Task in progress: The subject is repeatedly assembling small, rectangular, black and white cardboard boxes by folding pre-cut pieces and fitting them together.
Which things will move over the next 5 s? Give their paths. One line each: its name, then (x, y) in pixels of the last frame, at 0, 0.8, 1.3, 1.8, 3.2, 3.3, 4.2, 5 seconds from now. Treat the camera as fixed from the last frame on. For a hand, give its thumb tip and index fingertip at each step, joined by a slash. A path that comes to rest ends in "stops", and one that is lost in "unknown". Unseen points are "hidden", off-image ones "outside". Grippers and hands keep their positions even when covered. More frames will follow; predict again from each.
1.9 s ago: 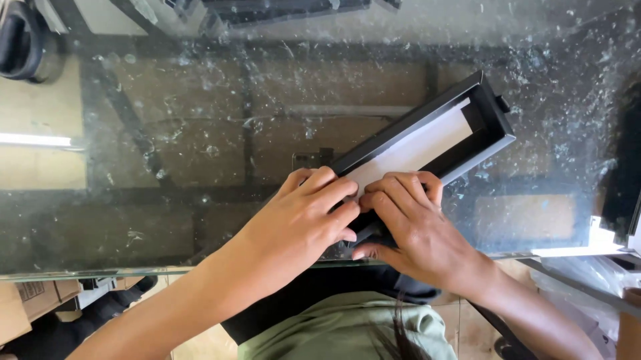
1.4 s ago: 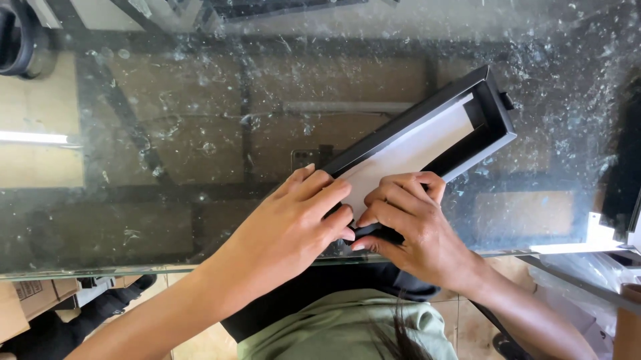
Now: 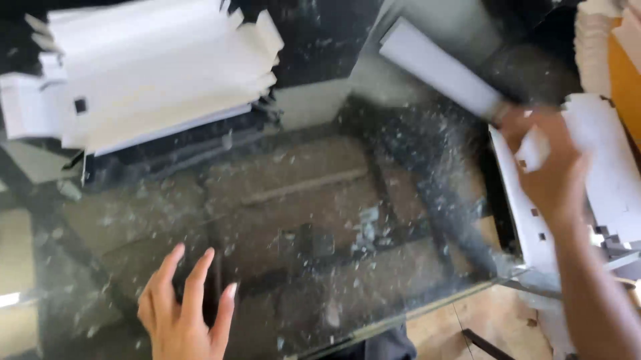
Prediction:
black and white cardboard box: (456, 75) outside hidden hidden hidden hidden hidden hidden
black and white cardboard box: (155, 80) (155, 80) (155, 80) (155, 80) (300, 312) (300, 311) (296, 315) (298, 318)
left hand: (229, 284)/(209, 257) (231, 286)/(211, 261) (229, 283)/(212, 258) (224, 308)/(211, 279) (229, 316)/(226, 304) (235, 308)/(223, 269) (239, 293)/(245, 236) (257, 291)/(256, 239)
right hand: (511, 134)/(517, 128) outside (334, 57)/(321, 30) unknown

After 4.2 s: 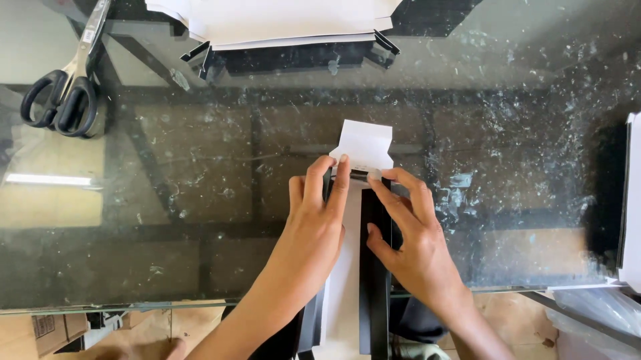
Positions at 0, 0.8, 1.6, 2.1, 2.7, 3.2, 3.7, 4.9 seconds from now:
black and white cardboard box: (348, 258) (348, 261) (334, 271) (305, 277) (276, 256) (285, 249) (283, 239) (282, 237)
left hand: (321, 215)/(346, 160) (336, 219)/(353, 167) (315, 213)/(336, 183) (328, 217)/(351, 205) (353, 258)/(356, 235) (346, 285)/(345, 276) (335, 281)/(341, 275) (349, 285)/(355, 267)
right hand: (374, 222)/(373, 178) (382, 216)/(382, 171) (388, 203)/(379, 187) (409, 249)/(383, 226) (404, 258)/(373, 244) (400, 252)/(376, 254) (390, 256)/(375, 263) (393, 253)/(368, 256)

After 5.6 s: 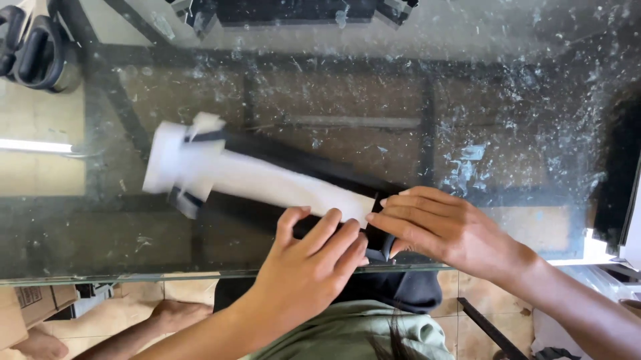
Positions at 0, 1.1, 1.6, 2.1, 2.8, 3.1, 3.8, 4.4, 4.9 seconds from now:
black and white cardboard box: (280, 190) (417, 160) (416, 163) (415, 162) (406, 188) (392, 205) (375, 246) stops
left hand: (365, 251)/(354, 241) (354, 263)/(360, 242) (349, 251)/(361, 237) (349, 254)/(354, 244) (377, 303)/(347, 268) (381, 273)/(371, 248) (355, 186)/(365, 145) (354, 185)/(368, 147) (356, 182)/(371, 148)
right hand: (389, 242)/(372, 215) (399, 247)/(390, 180) (364, 282)/(369, 224) (369, 276)/(373, 247) (422, 246)/(443, 202) (416, 176)/(466, 120) (404, 208)/(419, 151) (400, 205)/(397, 155) (393, 198)/(397, 165)

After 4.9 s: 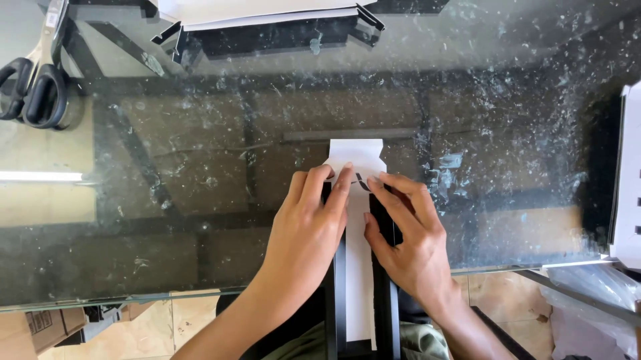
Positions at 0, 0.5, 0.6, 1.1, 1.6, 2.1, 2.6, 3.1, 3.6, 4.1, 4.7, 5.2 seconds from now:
black and white cardboard box: (359, 263) (356, 266) (357, 267) (351, 267) (347, 275) (341, 282) (341, 282) (339, 283) (329, 284) (274, 230) stops
left hand: (338, 199)/(348, 166) (332, 202)/(349, 172) (332, 203)/(346, 171) (328, 199)/(343, 195) (339, 198)/(335, 195) (334, 210)/(339, 193) (326, 214)/(339, 190) (333, 213)/(339, 192) (320, 226)/(326, 201) (337, 217)/(360, 197) (334, 276)/(329, 235) (330, 279)/(302, 240)
right hand: (373, 213)/(372, 181) (368, 216)/(368, 189) (366, 216)/(373, 181) (365, 198)/(360, 184) (374, 198)/(376, 182) (371, 200)/(370, 190) (367, 199)/(370, 188) (368, 202)/(366, 186) (379, 211)/(368, 202) (384, 267)/(361, 244) (381, 258)/(356, 260) (382, 261)/(349, 259)

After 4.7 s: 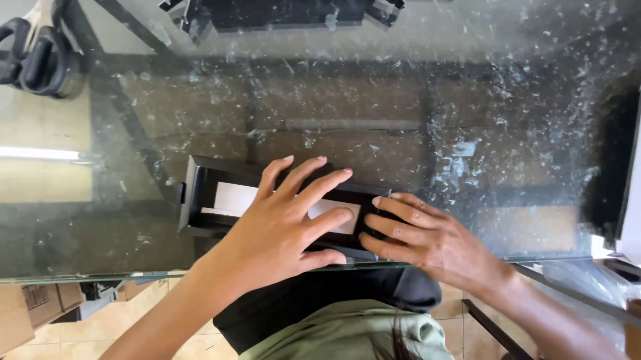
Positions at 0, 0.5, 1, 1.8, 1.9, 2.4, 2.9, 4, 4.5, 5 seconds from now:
black and white cardboard box: (283, 208) (284, 210) (294, 210) (294, 211) (294, 210) (295, 210) (368, 152) (416, 187) (419, 181) (418, 177)
left hand: (342, 257)/(339, 215) (339, 259)/(311, 218) (286, 253)/(251, 214) (369, 259)/(357, 234) (369, 256)/(358, 238) (368, 241)/(361, 241) (362, 247)/(368, 231) (354, 256)/(351, 224) (353, 248)/(350, 232) (356, 257)/(364, 216)
right hand: (389, 241)/(364, 242) (391, 244)/(358, 241) (410, 230)/(368, 232) (394, 230)/(373, 225) (394, 228)/(378, 227) (399, 227)/(382, 233) (390, 263)/(393, 233) (395, 241)/(420, 189) (371, 242)/(373, 228) (370, 242)/(368, 228)

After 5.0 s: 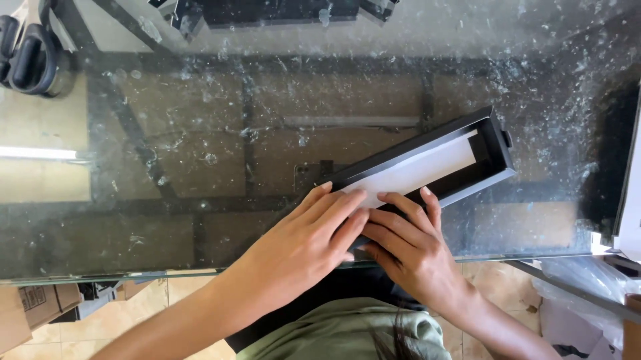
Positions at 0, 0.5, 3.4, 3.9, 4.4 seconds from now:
black and white cardboard box: (413, 175) (418, 178) hidden outside outside
left hand: (351, 256)/(358, 215) (346, 236)/(365, 210) (295, 200)/(298, 174) (306, 192)/(308, 170) (303, 192)/(304, 170)
right hand: (364, 240)/(363, 226) (468, 214)/(462, 193) unknown

